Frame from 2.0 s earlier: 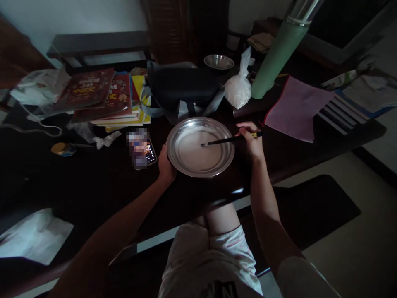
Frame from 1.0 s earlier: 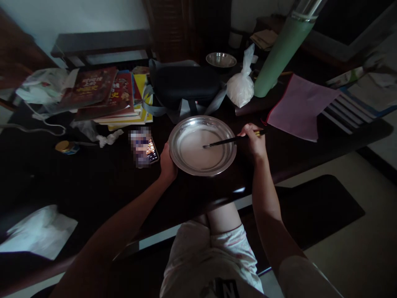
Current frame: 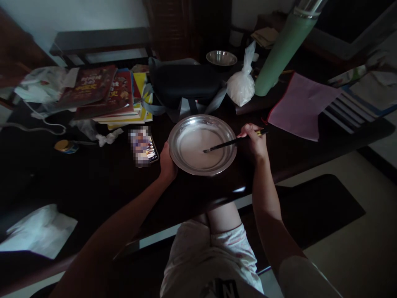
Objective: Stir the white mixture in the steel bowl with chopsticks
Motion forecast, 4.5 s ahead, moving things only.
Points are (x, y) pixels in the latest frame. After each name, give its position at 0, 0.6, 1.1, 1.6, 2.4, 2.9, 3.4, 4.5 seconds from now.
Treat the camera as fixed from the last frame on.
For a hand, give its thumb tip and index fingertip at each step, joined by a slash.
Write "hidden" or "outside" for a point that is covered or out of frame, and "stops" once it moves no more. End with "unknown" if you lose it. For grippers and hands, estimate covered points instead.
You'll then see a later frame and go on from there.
pair of black chopsticks: (234, 141) (231, 138) (229, 142) (231, 137) (232, 142) (228, 138) (231, 142) (226, 141)
right hand: (241, 124)/(241, 137) (239, 125)/(239, 136) (235, 129)/(236, 138) (239, 125)/(239, 136) (237, 127)/(237, 138) (236, 127)/(236, 137) (237, 128)/(237, 138) (234, 130)/(235, 138)

